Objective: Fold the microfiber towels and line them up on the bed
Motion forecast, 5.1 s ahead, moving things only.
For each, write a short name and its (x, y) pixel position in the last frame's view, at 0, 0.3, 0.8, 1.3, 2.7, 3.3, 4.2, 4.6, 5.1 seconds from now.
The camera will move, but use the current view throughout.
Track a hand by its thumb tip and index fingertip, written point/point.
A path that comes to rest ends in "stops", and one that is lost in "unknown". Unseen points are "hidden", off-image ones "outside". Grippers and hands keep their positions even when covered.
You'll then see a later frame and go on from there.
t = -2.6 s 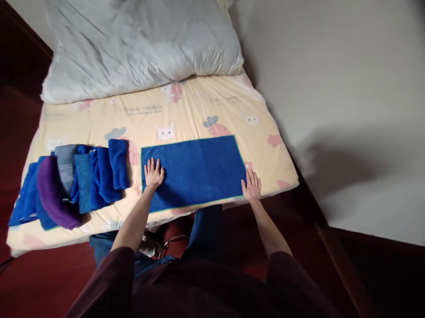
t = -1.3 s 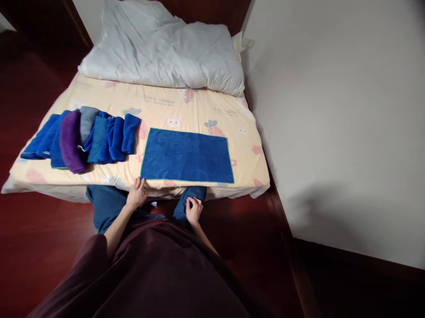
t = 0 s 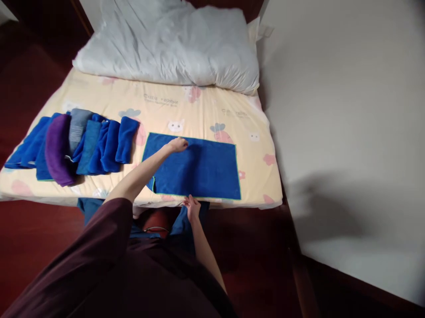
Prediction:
blue microfiber towel with green trim: (193, 167) (194, 168) (193, 167) (192, 167) (197, 169) (204, 151) (160, 191) (177, 185) (193, 133)
left hand: (184, 148)/(186, 149) (164, 174)/(163, 176) (166, 161)/(165, 164) (199, 139)/(199, 136) (194, 114)/(192, 111) (112, 96)/(116, 90) outside/(27, 166) (99, 149)/(102, 143) (120, 124)/(126, 116)
right hand: (190, 193)/(188, 197) (189, 194)/(188, 198) (191, 193)/(188, 198) (191, 192)/(188, 198) (222, 198)/(222, 194) (269, 180)/(281, 170) (241, 228)/(253, 208) (239, 189)/(249, 181) (239, 165)/(243, 160)

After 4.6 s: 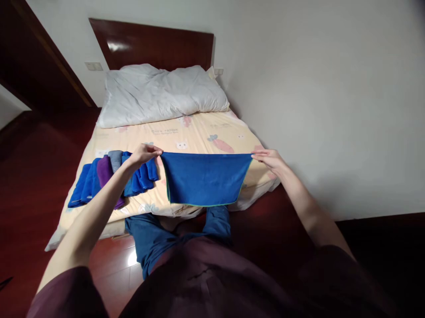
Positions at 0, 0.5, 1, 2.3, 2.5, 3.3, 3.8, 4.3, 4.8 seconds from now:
blue microfiber towel with green trim: (205, 178) (205, 140) (198, 169) (199, 178) (199, 178) stops
left hand: (166, 152)/(162, 152) (167, 140)/(166, 137) (171, 187)/(171, 183) (171, 198)/(169, 195) (172, 196)/(169, 193) (171, 197)/(169, 196) (173, 188)/(170, 188) (172, 165)/(171, 166) (175, 161)/(175, 162)
right hand: (249, 157)/(252, 152) (242, 148)/(243, 145) (224, 183)/(227, 183) (229, 195)/(229, 196) (227, 192)/(228, 194) (226, 194)/(228, 197) (224, 183)/(227, 188) (217, 163)/(219, 166) (221, 161)/(220, 163)

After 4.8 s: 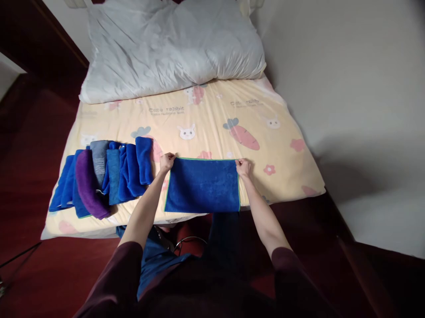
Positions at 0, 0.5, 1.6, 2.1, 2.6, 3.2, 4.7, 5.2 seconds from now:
blue microfiber towel with green trim: (203, 185) (203, 185) (201, 172) (201, 172) (201, 172) (201, 172) (200, 179) (199, 178)
left hand: (175, 156)/(175, 157) (177, 159)/(175, 158) (182, 155)/(177, 147) (201, 185)/(200, 173) (171, 210)/(167, 196) (164, 222)/(165, 215) (167, 207)/(167, 202) (164, 206)/(168, 200)
right hand: (236, 161)/(235, 162) (231, 157)/(235, 163) (220, 157)/(224, 148) (200, 180)/(199, 170) (228, 194)/(233, 184) (228, 222)/(228, 215) (237, 202)/(235, 199) (235, 201)/(232, 198)

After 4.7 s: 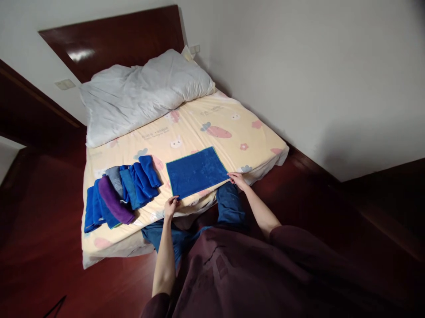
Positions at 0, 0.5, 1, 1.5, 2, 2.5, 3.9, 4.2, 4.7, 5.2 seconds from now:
blue microfiber towel with green trim: (197, 172) (197, 172) (196, 173) (196, 175) (197, 175) (197, 174) (196, 174) (196, 173) (197, 176) (198, 182)
left hand: (178, 199)/(177, 196) (176, 199)/(177, 194) (177, 202)/(181, 194) (176, 202)/(179, 196) (177, 196)/(178, 196) (175, 195)/(176, 200) (184, 200)/(184, 191) (181, 198)/(183, 189) (180, 202)/(182, 193) (178, 211)/(181, 200)
right hand: (228, 176)/(227, 175) (228, 177)/(225, 175) (226, 177)/(222, 176) (227, 178)/(225, 178) (225, 174)/(226, 174) (223, 170)/(228, 174) (221, 180)/(217, 174) (224, 176)/(217, 173) (228, 179)/(219, 176) (229, 186)/(221, 182)

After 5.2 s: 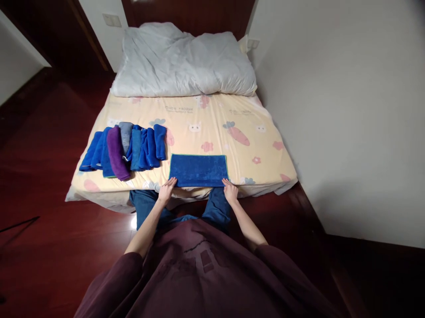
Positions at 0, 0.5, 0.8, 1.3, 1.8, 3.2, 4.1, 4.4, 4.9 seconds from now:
left hand: (170, 188)/(177, 179) (170, 178)/(171, 176) (171, 175)/(170, 176) (170, 174)/(170, 176) (171, 173)/(170, 173) (171, 190)/(177, 180) (170, 178)/(170, 179) stops
right hand: (227, 187)/(221, 180) (227, 180)/(225, 177) (227, 175)/(227, 176) (226, 173)/(227, 177) (225, 172)/(227, 175) (228, 186)/(222, 177) (226, 175)/(230, 178) stops

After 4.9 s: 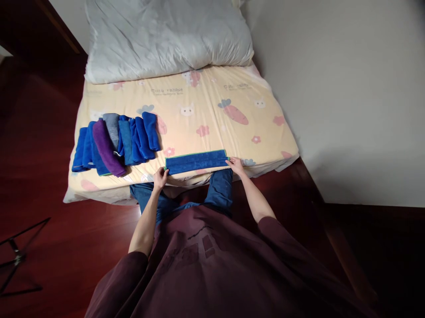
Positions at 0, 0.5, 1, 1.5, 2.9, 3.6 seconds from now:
left hand: (168, 169)/(166, 169) (174, 176)/(176, 166) (169, 172)/(174, 164) (165, 179)/(173, 171) (166, 168)/(165, 162) (171, 180)/(165, 170)
right hand: (225, 160)/(228, 161) (222, 168)/(217, 160) (224, 163)/(217, 159) (227, 166)/(221, 161) (224, 158)/(227, 153) (217, 159)/(213, 156)

